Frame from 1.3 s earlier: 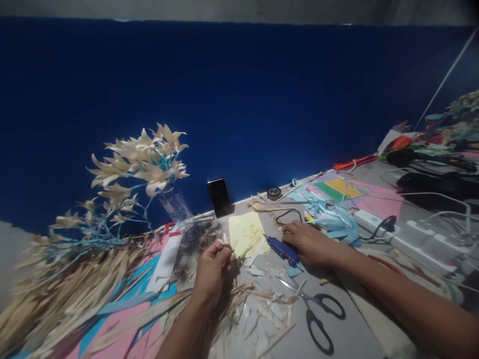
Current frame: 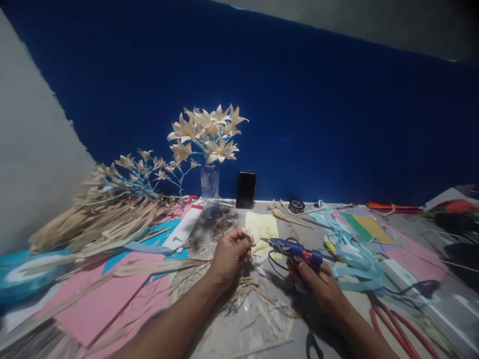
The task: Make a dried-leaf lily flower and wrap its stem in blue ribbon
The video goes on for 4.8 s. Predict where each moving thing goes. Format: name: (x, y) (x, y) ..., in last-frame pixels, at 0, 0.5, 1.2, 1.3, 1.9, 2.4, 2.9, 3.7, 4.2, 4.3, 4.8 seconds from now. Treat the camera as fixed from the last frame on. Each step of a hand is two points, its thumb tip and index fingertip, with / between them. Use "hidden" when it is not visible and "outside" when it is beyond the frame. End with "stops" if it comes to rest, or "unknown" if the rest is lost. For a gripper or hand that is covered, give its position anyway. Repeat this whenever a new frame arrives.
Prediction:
blue hot glue gun: (296, 251) (297, 253) (296, 254) (296, 254) (299, 259) (347, 209) (290, 264) (300, 262) (308, 261) stops
small unfinished dried-leaf lily: (248, 237) (248, 237) (249, 240) (249, 239) (248, 239) (245, 236) (251, 243) (243, 257) (245, 260) (245, 261) (242, 266)
left hand: (256, 238)/(247, 243) (257, 239)/(249, 242) (257, 240)/(248, 242) (257, 239)/(247, 242) (257, 238)/(246, 243) (253, 235)/(242, 239) (257, 242)/(247, 246) (252, 262)/(247, 264) (250, 261)/(246, 274) (248, 262)/(245, 275) (243, 268)/(244, 276)
right hand: (296, 265)/(287, 269) (297, 263)/(289, 275) (296, 265)/(287, 268) (294, 264)/(286, 269) (295, 269)/(288, 264) (342, 222)/(341, 210) (302, 254)/(289, 245) (259, 246)/(260, 252) (258, 252)/(261, 256) stops

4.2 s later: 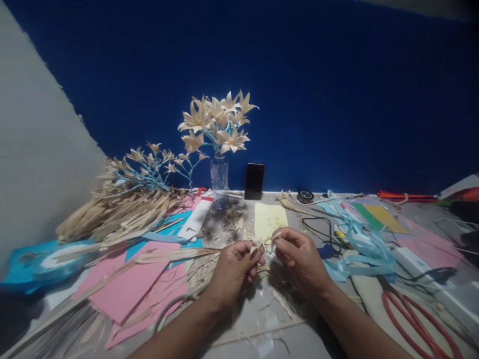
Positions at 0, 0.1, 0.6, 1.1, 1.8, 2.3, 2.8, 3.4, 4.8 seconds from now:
left hand: (266, 248)/(261, 261) (263, 249)/(260, 261) (259, 255)/(260, 263) (263, 251)/(258, 260) (263, 252)/(255, 261) (264, 254)/(258, 255) (264, 256)/(256, 255) (265, 256)/(255, 257) (259, 252)/(255, 255)
right hand: (274, 240)/(276, 244) (275, 240)/(277, 244) (276, 239)/(277, 244) (280, 238)/(280, 242) (277, 241)/(278, 244) (279, 238)/(278, 242) (279, 238)/(279, 241) (268, 246)/(269, 247) (259, 252)/(264, 252)

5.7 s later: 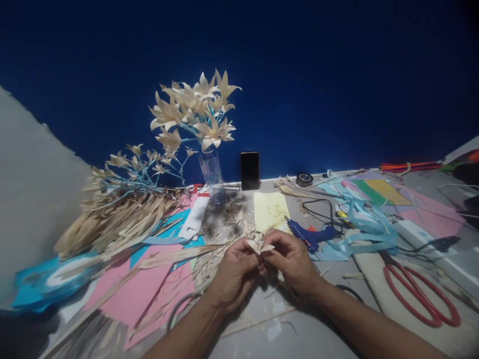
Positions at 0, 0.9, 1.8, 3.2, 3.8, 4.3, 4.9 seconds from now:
left hand: (265, 256)/(255, 256) (260, 253)/(256, 252) (262, 252)/(259, 253) (262, 254)/(257, 253) (258, 248)/(254, 251) (257, 250)/(258, 256) (261, 251)/(262, 255)

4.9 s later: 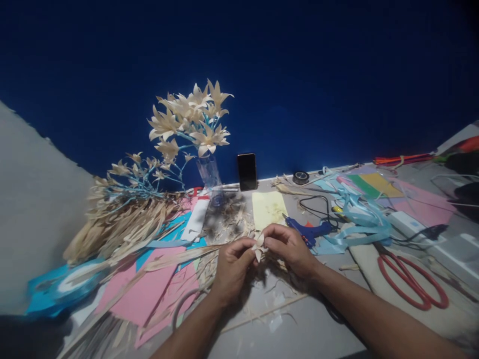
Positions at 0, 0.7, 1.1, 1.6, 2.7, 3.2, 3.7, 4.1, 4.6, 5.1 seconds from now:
small unfinished dried-leaf lily: (259, 246) (262, 246) (259, 246) (263, 251) (263, 250) (257, 246) (258, 249) (244, 237) (210, 236) (205, 247)
left hand: (260, 248)/(261, 251) (264, 253)/(261, 252) (262, 249)/(261, 251) (267, 257)/(266, 262) (270, 261)/(265, 261) (264, 253)/(258, 258) (253, 247)/(258, 246) (250, 238)/(247, 240) (214, 241)/(210, 248) (211, 251)/(208, 265)
right hand: (263, 241)/(262, 242) (263, 240)/(267, 246) (262, 241)/(266, 246) (266, 241)/(261, 243) (267, 232)/(270, 239) (264, 235)/(269, 243) (263, 237)/(269, 243) (269, 225)/(272, 231) (278, 209)/(282, 224) (249, 194)/(244, 195)

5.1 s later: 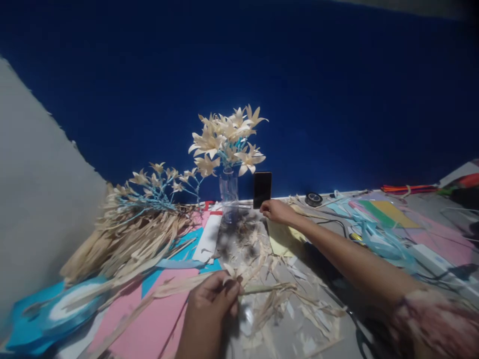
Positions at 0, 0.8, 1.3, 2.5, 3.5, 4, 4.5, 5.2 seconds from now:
blue hot glue gun: (372, 268) (372, 268) (372, 268) (372, 268) (330, 259) (332, 253) (360, 273) (356, 279)
small unfinished dried-leaf lily: (233, 273) (225, 264) (283, 329) (301, 337) (290, 268) (277, 261) (287, 256) (293, 265)
left hand: (241, 279)/(235, 294) (240, 274)/(234, 274) (303, 339)/(283, 329) (314, 348)/(302, 338) (308, 276)/(289, 272) (290, 265)/(277, 267) (302, 261)/(284, 260) (306, 268)/(288, 269)
right hand: (265, 213)/(260, 214) (264, 249)/(255, 251) (326, 340)/(318, 340) (313, 341)/(316, 349) (338, 260)/(328, 257) (337, 255)/(325, 244) (343, 280)/(343, 277) (339, 286)/(347, 286)

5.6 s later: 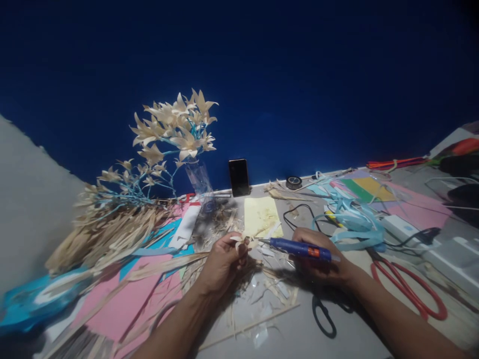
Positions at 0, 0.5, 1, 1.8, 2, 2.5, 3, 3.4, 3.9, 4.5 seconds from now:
blue hot glue gun: (303, 250) (301, 250) (291, 232) (313, 243) stops
small unfinished dried-leaf lily: (244, 242) (242, 242) (242, 243) (246, 250) (248, 249) (246, 247) (248, 246) (240, 251) (245, 247) (249, 252)
left hand: (251, 243)/(243, 246) (251, 244)/(241, 246) (252, 250)/(240, 248) (251, 253)/(242, 251) (252, 255)/(244, 251) (248, 249)/(244, 250) (251, 247)/(251, 256) (248, 250)/(250, 257) (251, 247)/(251, 257) (253, 251)/(253, 266)
right hand: (290, 258)/(299, 257) (292, 252)/(297, 253) (306, 239)/(294, 230) (256, 256)/(256, 256) (254, 253)/(259, 257) (252, 235)/(254, 237) (255, 242)/(251, 246) (268, 230)/(269, 232) (258, 241)/(258, 246) (258, 244)/(254, 250)

